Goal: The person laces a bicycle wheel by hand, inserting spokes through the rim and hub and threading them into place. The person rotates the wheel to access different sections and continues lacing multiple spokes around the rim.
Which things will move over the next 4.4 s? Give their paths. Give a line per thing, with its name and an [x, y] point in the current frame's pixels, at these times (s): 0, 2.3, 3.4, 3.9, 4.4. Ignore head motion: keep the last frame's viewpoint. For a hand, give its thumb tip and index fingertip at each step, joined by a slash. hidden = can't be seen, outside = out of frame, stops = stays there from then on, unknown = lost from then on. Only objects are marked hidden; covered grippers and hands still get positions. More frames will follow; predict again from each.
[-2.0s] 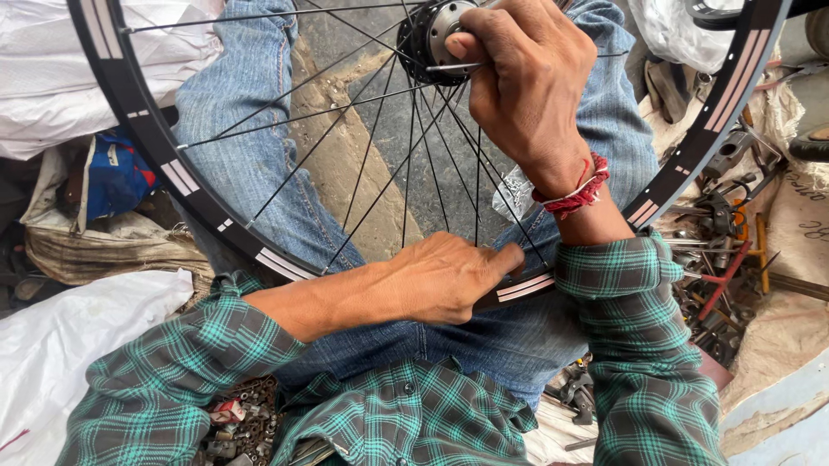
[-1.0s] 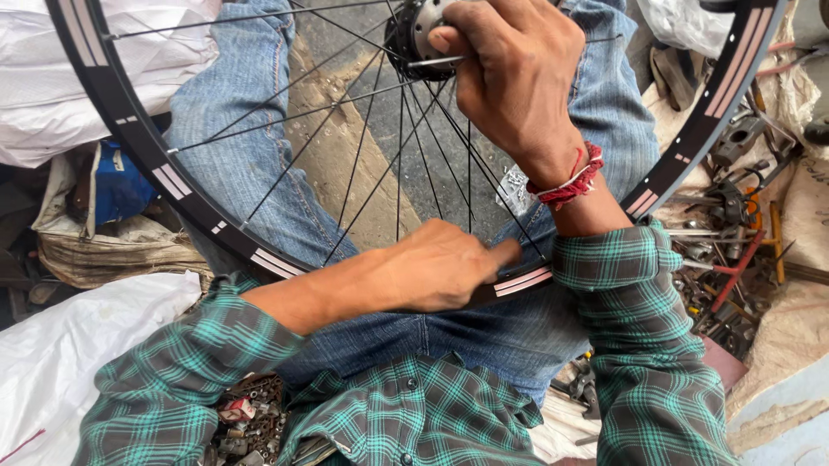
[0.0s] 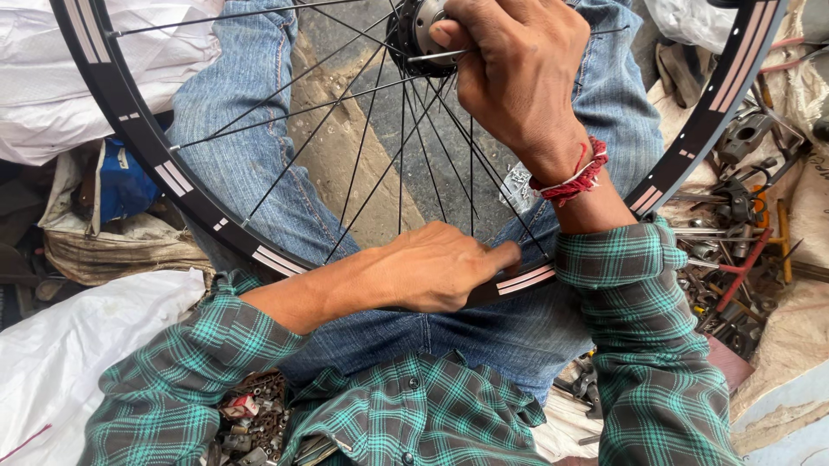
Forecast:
black spoked bicycle wheel: [430, 31] outside outside outside outside
left hand: [466, 280]/[507, 253] [397, 269]/[425, 238] [434, 40]/[436, 13] outside [441, 34]/[435, 51]

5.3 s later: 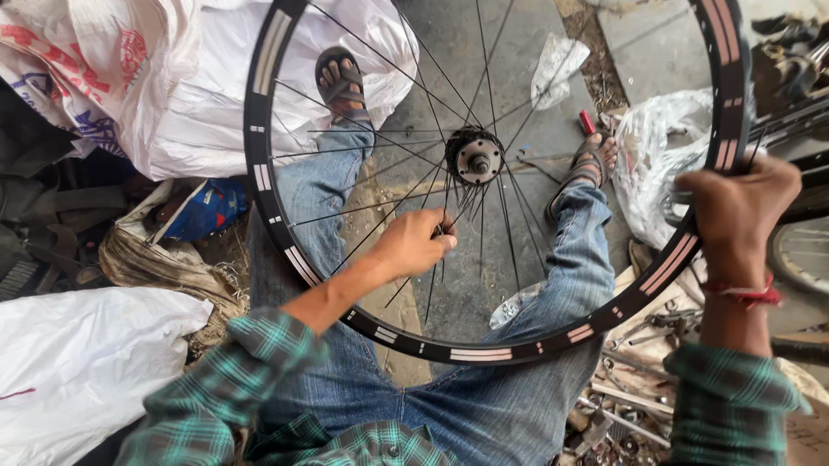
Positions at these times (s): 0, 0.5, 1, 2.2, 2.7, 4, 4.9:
black spoked bicycle wheel: [475, 157] [467, 166] [450, 172] [445, 170] stops
loose black spoke: hidden hidden hidden hidden [516, 290] [531, 309] [530, 314]
left hand: [455, 240]/[448, 234] [448, 277]/[437, 254] [447, 269]/[435, 259] [448, 264]/[438, 266] [449, 263]/[457, 269] [438, 265]/[436, 275] [439, 262]/[436, 278]

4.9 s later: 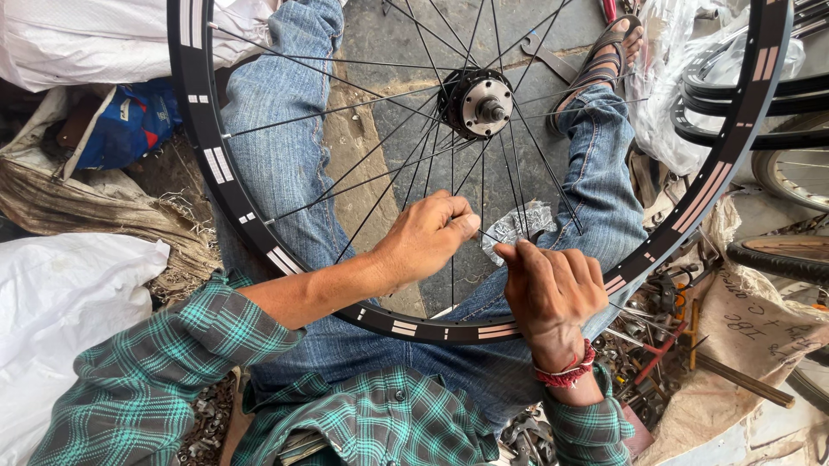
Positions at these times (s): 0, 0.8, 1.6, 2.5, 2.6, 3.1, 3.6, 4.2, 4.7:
black spoked bicycle wheel: [478, 104] [477, 109] [470, 116] [459, 115] [459, 114] [462, 112] [459, 113] stops
loose black spoke: [589, 291] [503, 432] hidden [458, 414] [459, 413] [467, 401] [461, 398] stops
left hand: [476, 221]/[470, 235] [454, 251]/[459, 227] [442, 247]/[460, 230] [438, 235]/[455, 227] [438, 236]/[455, 228] [441, 238]/[459, 228] [437, 235]/[453, 222] [436, 237]/[450, 223] [444, 235]/[450, 226]
right hand: [503, 240]/[521, 240] [476, 403]/[477, 410] [500, 406]/[483, 398] [452, 371]/[457, 366] [455, 369]/[462, 364] [457, 361]/[461, 359] [452, 363]/[456, 360] [453, 361]/[455, 359] [461, 359]/[454, 356]

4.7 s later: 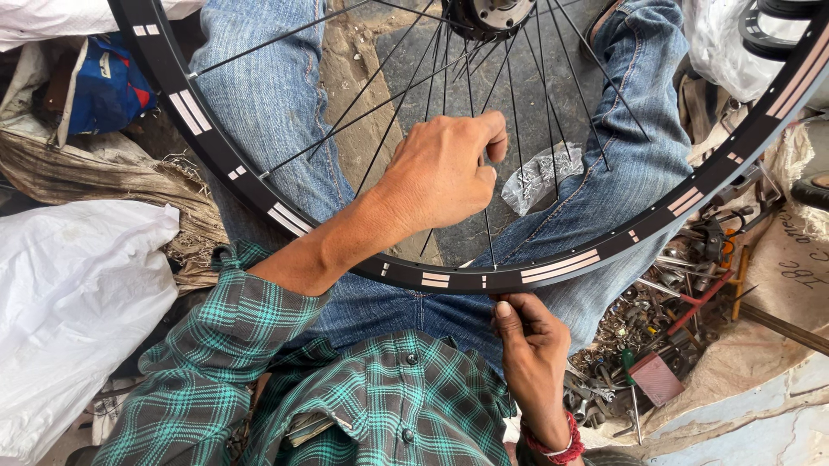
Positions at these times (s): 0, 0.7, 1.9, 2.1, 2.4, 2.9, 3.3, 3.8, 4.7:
black spoked bicycle wheel: [492, 10] [483, 14] [485, 14] [486, 13] [484, 15] [489, 9] [485, 11] [480, 13] [475, 12]
left hand: [483, 166]/[489, 156] [495, 270]/[523, 264] [493, 269]/[538, 263] [496, 269]/[537, 268] [495, 271]/[548, 270] [493, 268]/[540, 262] [499, 267]/[528, 269] [485, 266]/[530, 255] [479, 269]/[524, 262]
right hand: [502, 304]/[493, 301] [485, 313]/[493, 304] [481, 331]/[482, 320] [483, 331]/[481, 316] [483, 336]/[484, 313] [484, 330]/[488, 304] [484, 322]/[481, 305] [485, 319]/[478, 301] [474, 326]/[479, 317]

